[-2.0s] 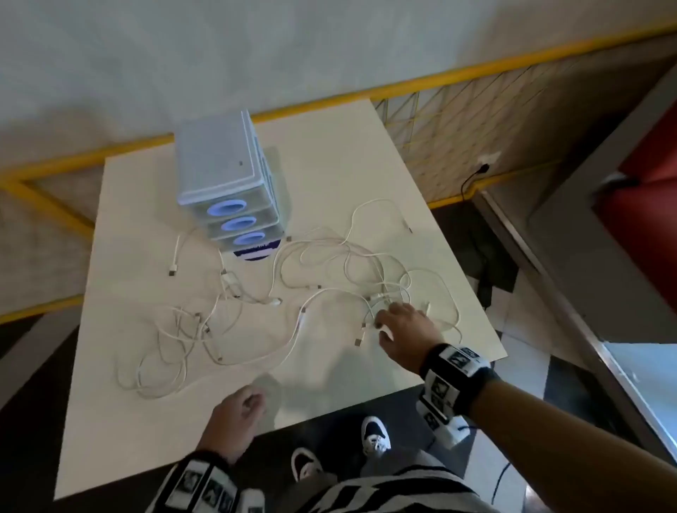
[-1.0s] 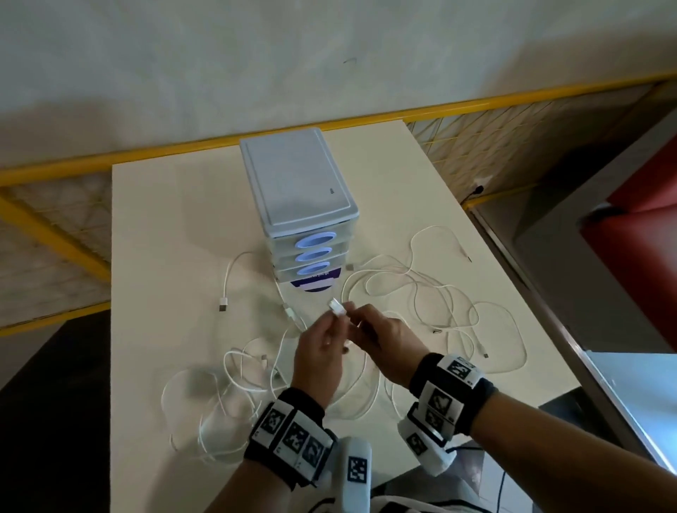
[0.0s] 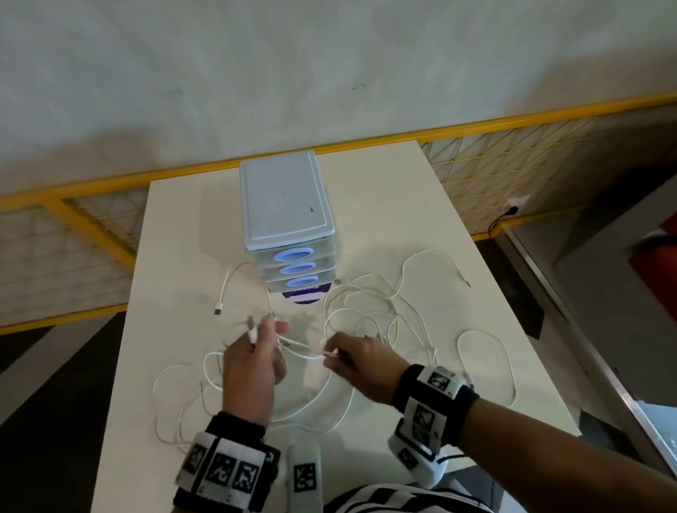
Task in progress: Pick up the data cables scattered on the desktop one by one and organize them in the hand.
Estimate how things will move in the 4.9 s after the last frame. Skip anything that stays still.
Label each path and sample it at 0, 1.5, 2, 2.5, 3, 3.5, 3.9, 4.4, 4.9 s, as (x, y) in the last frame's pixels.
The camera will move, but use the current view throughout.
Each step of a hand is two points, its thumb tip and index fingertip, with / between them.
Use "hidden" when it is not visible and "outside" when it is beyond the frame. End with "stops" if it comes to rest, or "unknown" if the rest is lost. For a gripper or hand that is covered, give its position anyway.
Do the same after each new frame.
bunch of white data cables: (317, 349) (313, 351) (295, 364) (275, 374) (261, 368) (259, 369) (279, 360) (261, 366) (236, 356)
left hand: (267, 316)/(291, 332) (246, 318)/(256, 331) (210, 355)/(211, 373) (142, 339)/(154, 347) (141, 347)/(156, 353) (62, 312)/(125, 326) (282, 304)/(273, 297) (241, 306)/(262, 323) outside
right hand: (327, 359)/(326, 352) (416, 369)/(433, 373) (393, 440)/(373, 420) (344, 385)/(353, 389) (366, 351)/(370, 341) (352, 319)/(355, 327) (285, 304)/(285, 325) (254, 346)/(275, 365) (293, 363)/(323, 372)

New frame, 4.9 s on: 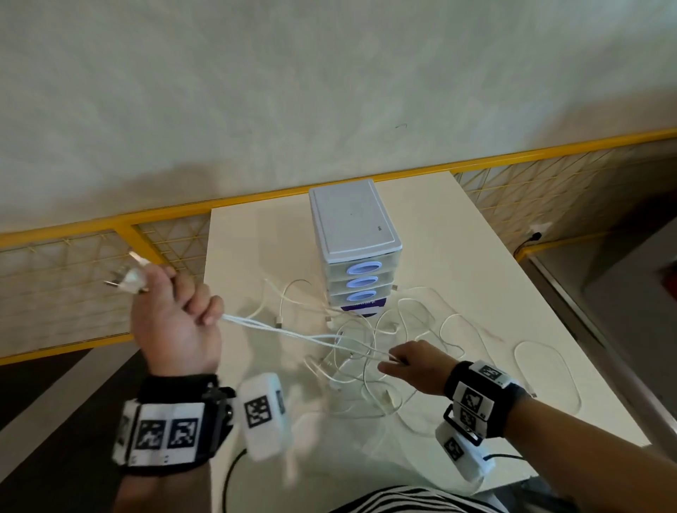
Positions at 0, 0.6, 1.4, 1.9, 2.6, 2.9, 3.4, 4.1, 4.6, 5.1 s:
bunch of white data cables: (344, 349) (354, 359) (384, 330) (394, 342) (402, 360) (405, 364) (409, 349) (400, 352) (395, 353) (368, 351)
left hand: (153, 261)/(174, 277) (350, 322)/(346, 349) (225, 266)/(245, 283) (308, 298)/(301, 320) (199, 307)/(211, 340) (224, 329)/(228, 366) (241, 360)/(264, 403) (259, 360)/(267, 386) (309, 307)/(320, 313) (330, 291)/(355, 306)
right hand: (378, 363)/(410, 370) (346, 354)/(352, 354) (415, 349)/(428, 355) (412, 304)/(421, 315) (491, 355)/(502, 373) (464, 337)/(464, 333) (427, 280)/(419, 276) (429, 290)/(423, 286) (435, 251)/(435, 261) (350, 320)/(363, 328)

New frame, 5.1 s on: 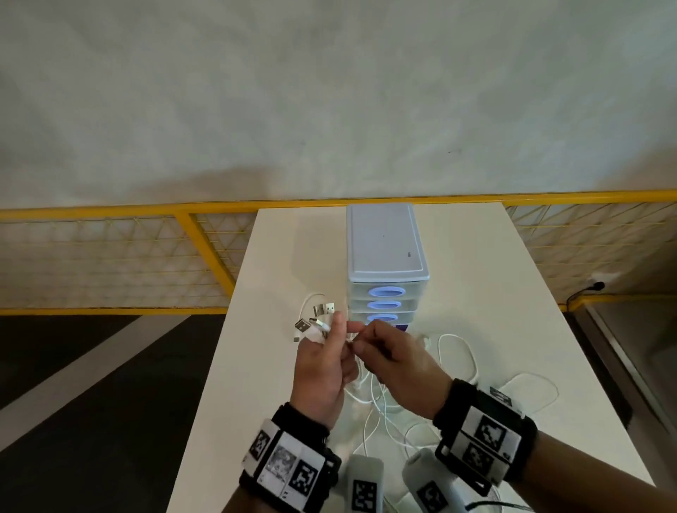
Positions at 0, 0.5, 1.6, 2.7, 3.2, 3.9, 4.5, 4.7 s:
bunch of white data cables: (365, 381) (359, 392) (368, 407) (332, 413) (299, 392) (320, 373) (352, 375) (355, 382)
left hand: (339, 313)/(361, 333) (171, 310)/(188, 342) (221, 335)/(232, 344) (133, 392)/(142, 417) (158, 350)/(161, 371) (309, 312)/(326, 327) (189, 289)/(205, 316) (128, 291)/(143, 318)
right hand: (355, 345)/(365, 357) (407, 371)/(424, 389) (461, 388)/(484, 407) (354, 363)/(364, 367) (360, 312)/(355, 316) (306, 319)/(312, 347) (391, 377)/(416, 388) (438, 373)/(463, 392)

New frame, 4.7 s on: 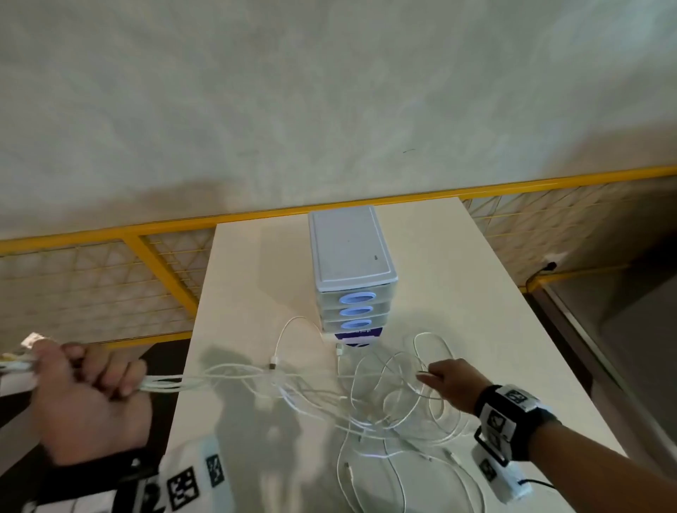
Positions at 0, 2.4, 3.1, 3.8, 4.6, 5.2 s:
bunch of white data cables: (333, 400) (325, 421) (292, 409) (329, 421) (336, 440) (360, 444)
left hand: (58, 337)/(79, 367) (150, 371)/(156, 389) (285, 352)/(297, 365) (158, 352)/(175, 381) (97, 373)/(97, 406) (139, 372)/(129, 402)
right hand: (416, 374)/(442, 390) (434, 374)/(427, 363) (274, 363)/(285, 365) (369, 395)/(399, 406) (485, 381)/(513, 398) (493, 330)/(493, 339)

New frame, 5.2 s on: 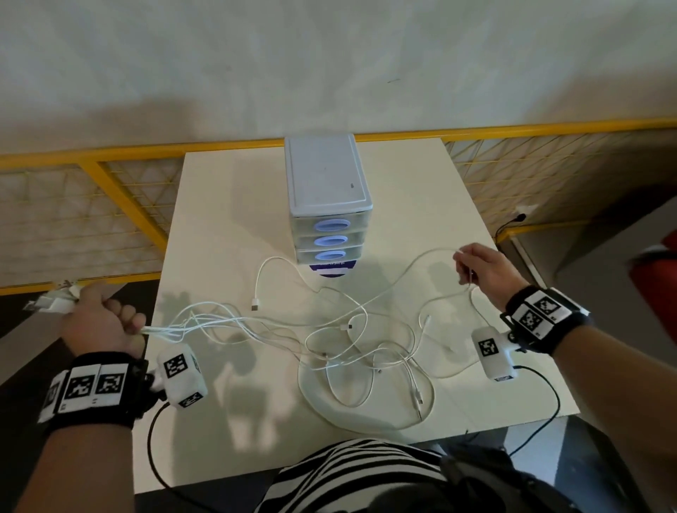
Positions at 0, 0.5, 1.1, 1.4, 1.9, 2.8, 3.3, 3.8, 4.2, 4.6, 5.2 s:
bunch of white data cables: (328, 349) (325, 345) (334, 353) (327, 352) (317, 348) (272, 334) (275, 326) (300, 338) (289, 326) (291, 343) (289, 352)
left hand: (106, 283)/(98, 309) (110, 278)/(111, 300) (128, 282)/(131, 300) (140, 287)/(137, 309) (179, 258)/(166, 280) (229, 256)/(238, 277) (146, 262)/(136, 268) (279, 278)/(277, 295) (180, 251)/(192, 262) (130, 269)/(138, 281) (100, 299)/(100, 327)
right hand: (458, 255)/(457, 262) (465, 295)/(466, 310) (475, 313)/(477, 316) (464, 296)/(481, 295) (445, 241)/(436, 249) (255, 298)/(252, 300) (328, 294)/(350, 303) (290, 299)/(292, 304) (341, 306)/(355, 316) (394, 280)/(406, 295) (453, 325)/(435, 300)

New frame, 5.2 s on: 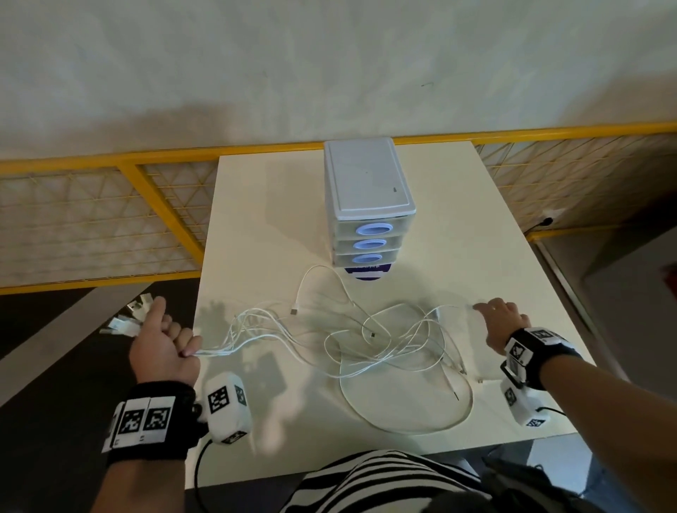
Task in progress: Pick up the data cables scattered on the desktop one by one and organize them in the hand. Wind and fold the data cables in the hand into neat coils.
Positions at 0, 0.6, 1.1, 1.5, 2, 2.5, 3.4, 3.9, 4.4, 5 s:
bunch of white data cables: (338, 354) (293, 346) (275, 335) (288, 328) (322, 316) (332, 325) (348, 330) (365, 337) (380, 331) (295, 303)
left hand: (162, 299)/(163, 326) (197, 318)/(181, 337) (198, 320)/(184, 335) (219, 296)/(205, 315) (295, 247)/(314, 250) (220, 247)/(244, 263) (139, 251)/(129, 290) (178, 253)/(167, 283) (255, 271)/(239, 297) (249, 251)/(238, 277)
right hand: (496, 332)/(476, 306) (319, 292)/(307, 281) (303, 290)/(298, 288) (300, 260)/(299, 261) (313, 271)/(313, 276) (347, 302)/(367, 319) (490, 278)/(505, 290) (499, 317)/(487, 309) (438, 271)/(434, 238) (282, 301)/(302, 303)

